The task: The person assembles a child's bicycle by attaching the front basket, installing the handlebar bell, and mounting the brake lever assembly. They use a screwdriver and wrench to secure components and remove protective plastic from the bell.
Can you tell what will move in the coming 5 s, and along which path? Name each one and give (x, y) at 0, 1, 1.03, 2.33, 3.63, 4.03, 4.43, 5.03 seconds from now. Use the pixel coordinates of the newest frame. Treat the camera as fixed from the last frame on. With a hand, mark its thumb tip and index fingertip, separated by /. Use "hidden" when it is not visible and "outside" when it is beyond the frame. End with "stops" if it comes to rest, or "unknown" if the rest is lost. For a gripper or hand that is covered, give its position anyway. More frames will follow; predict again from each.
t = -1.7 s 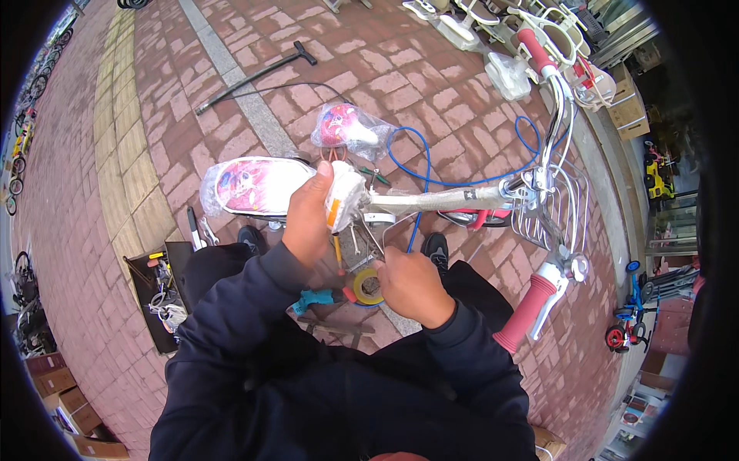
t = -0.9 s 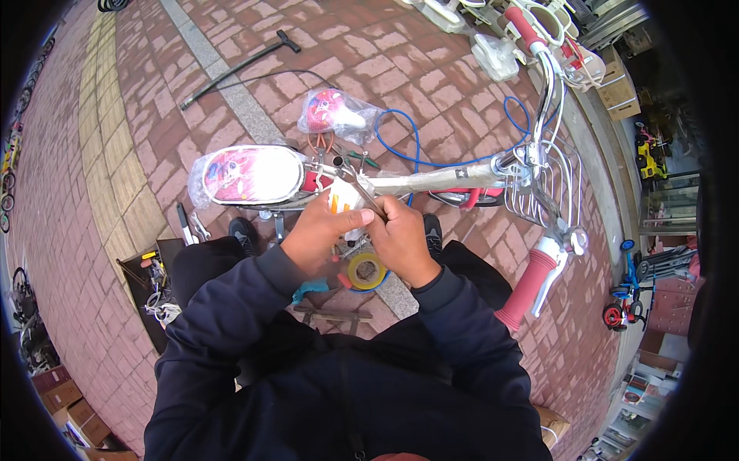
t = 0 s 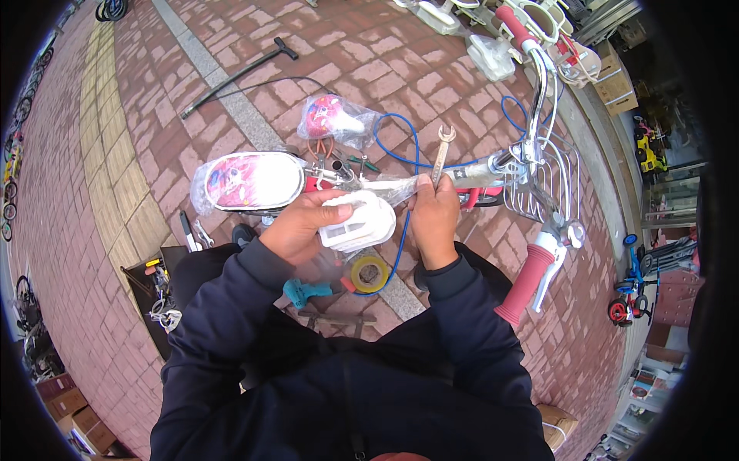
white bicycle pedal: (356, 232) (321, 206) (310, 198) (347, 231) (336, 229) stops
white bicycle pedal: (363, 216) (318, 196) (307, 188) (366, 217) (355, 222) (367, 218) (364, 220) (360, 220)
silver open-end wrench: (440, 159) (413, 170) (402, 177) (396, 215) (371, 247) (388, 222) (385, 224) (373, 228)
clear plastic pedal bag: (387, 198) (376, 203) (368, 218) hidden hidden hidden hidden hidden
left hand: (346, 208)/(361, 196) (320, 206)/(308, 170) (309, 193)/(301, 165) (357, 245)/(349, 197) (360, 244)/(344, 193) (360, 243)/(346, 188) (360, 243)/(347, 193) (372, 251)/(348, 192)
right hand: (422, 176)/(419, 187) (378, 202)/(382, 207) (373, 208)/(382, 214) (361, 237)/(372, 217) (362, 252)/(361, 231) (369, 245)/(372, 234) (365, 251)/(368, 234) (362, 251)/(367, 234)

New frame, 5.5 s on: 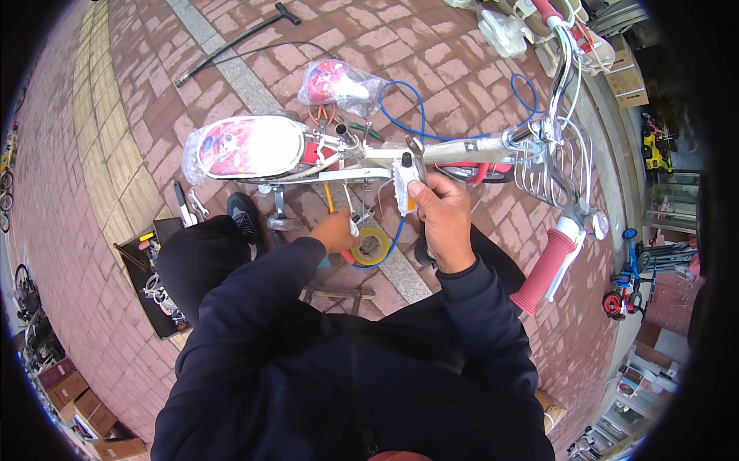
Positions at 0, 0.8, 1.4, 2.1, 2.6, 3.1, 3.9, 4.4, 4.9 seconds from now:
white bicycle pedal: (352, 228) (363, 218) (372, 216) (374, 213) (384, 214) stops
white bicycle pedal: (405, 182) (369, 246) (349, 231) stops
silver open-end wrench: (418, 161) (381, 234) (429, 218) (407, 198) (410, 190) (408, 193) (399, 197) (398, 188) (410, 200)
left hand: (359, 242)/(344, 215) (365, 209)/(361, 205) (372, 205)/(368, 201) (376, 198)/(377, 193) (383, 200)/(383, 194) stops
right hand: (410, 185)/(407, 188) (380, 243)/(382, 248) (429, 231)/(422, 235) (416, 211)/(417, 208) (408, 188)/(407, 185) (408, 190)/(404, 189) (410, 200)/(413, 203) (393, 189)/(396, 188) (433, 195)/(424, 195)

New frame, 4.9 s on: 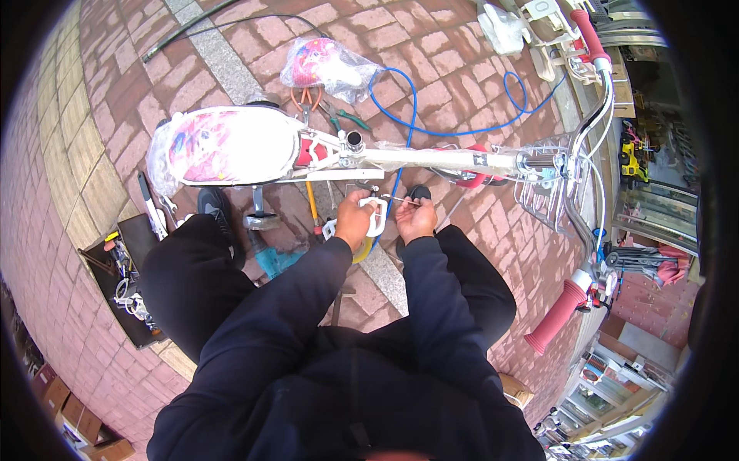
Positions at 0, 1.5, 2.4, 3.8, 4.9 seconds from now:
white bicycle pedal: (374, 216) (371, 216) (323, 208) (345, 205) (327, 202)
silver open-end wrench: (398, 199) (402, 196) (356, 202) (368, 200) (361, 202)
left hand: (375, 203)/(373, 194) (371, 202)/(371, 194) (325, 209)/(320, 207) (352, 214)/(354, 208) (332, 211)/(334, 204)
right hand: (423, 196)/(414, 196) (414, 187)/(408, 191) (345, 194)/(341, 196) (358, 191)/(358, 195) (352, 193)/(351, 195)

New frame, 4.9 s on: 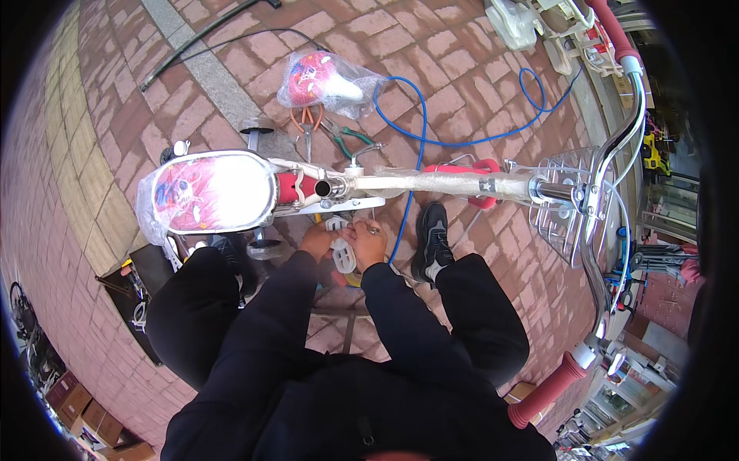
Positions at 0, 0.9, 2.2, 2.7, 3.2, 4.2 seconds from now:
white bicycle pedal: (336, 225) (383, 235) (351, 238) (344, 225) (331, 228) (330, 224)
silver open-end wrench: (368, 227) (365, 217) (379, 223) (363, 221) (353, 220) (336, 219)
left hand: (341, 234)/(343, 226) (380, 244)/(383, 240) (358, 232)/(360, 227) (349, 229)/(339, 223) (335, 230)/(322, 229) (339, 229)/(328, 227)
right hand: (359, 217)/(357, 220) (330, 234)/(336, 232) (388, 214)/(382, 218) (375, 221)/(379, 217) (370, 223)/(372, 225) (347, 227)/(353, 226)

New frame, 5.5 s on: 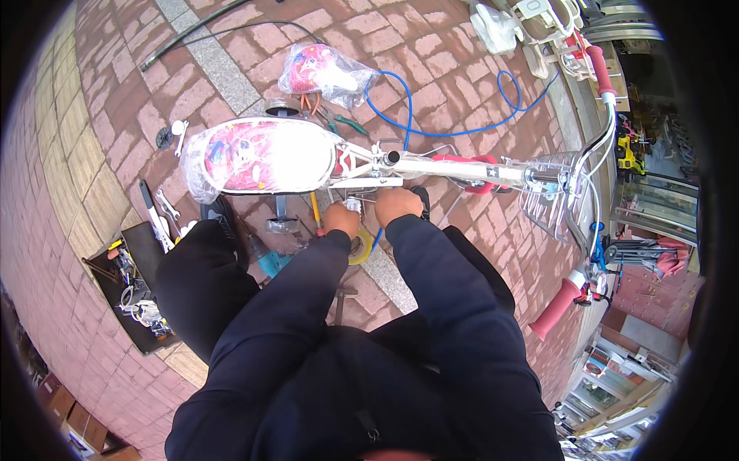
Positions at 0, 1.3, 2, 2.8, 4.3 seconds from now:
white and pink child's bicycle: (446, 168) (446, 168) (446, 168) (439, 169) (483, 56)
white bicycle pedal: (352, 206) (282, 127) stops
white bicycle pedal: hidden (336, 235) (337, 257) (271, 102) (90, 71)
silver open-end wrench: (367, 199) (321, 220) (346, 202) (247, 75) (43, 122)
left hand: (355, 211)/(346, 211) (299, 224)/(292, 224) (340, 215)/(330, 215) (268, 127)/(269, 115) (67, 99)/(68, 109)
right hand: (385, 200)/(386, 201) (350, 225)/(354, 236) (343, 256)/(348, 253) (451, 170)/(440, 175) (475, 70)/(476, 77)

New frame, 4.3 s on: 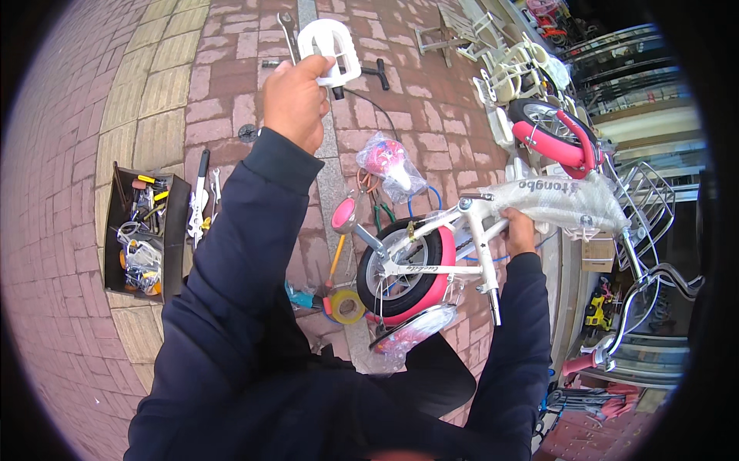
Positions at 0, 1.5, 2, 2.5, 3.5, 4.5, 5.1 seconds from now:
white and pink child's bicycle: (514, 202) (304, 176) stops
white bicycle pedal: (329, 53) (333, 269) (361, 305) (315, 239) (302, 239) (313, 247) (322, 252)
silver open-end wrench: (290, 41) (329, 241) (367, 284) (417, 274) (375, 270) (369, 270) (354, 245)
left hand: (326, 57)/(314, 61) (321, 274)/(323, 263) (355, 308)/(353, 299) (317, 243)/(317, 238) (304, 234)/(293, 234) (321, 242)/(310, 237) (328, 245)/(326, 245)
right hand: (504, 209)/(502, 214) (375, 272)/(367, 258) (386, 279)/(365, 283) (419, 266)/(410, 270) (376, 276)/(374, 283) (370, 272)/(371, 278) (360, 243)/(355, 241)

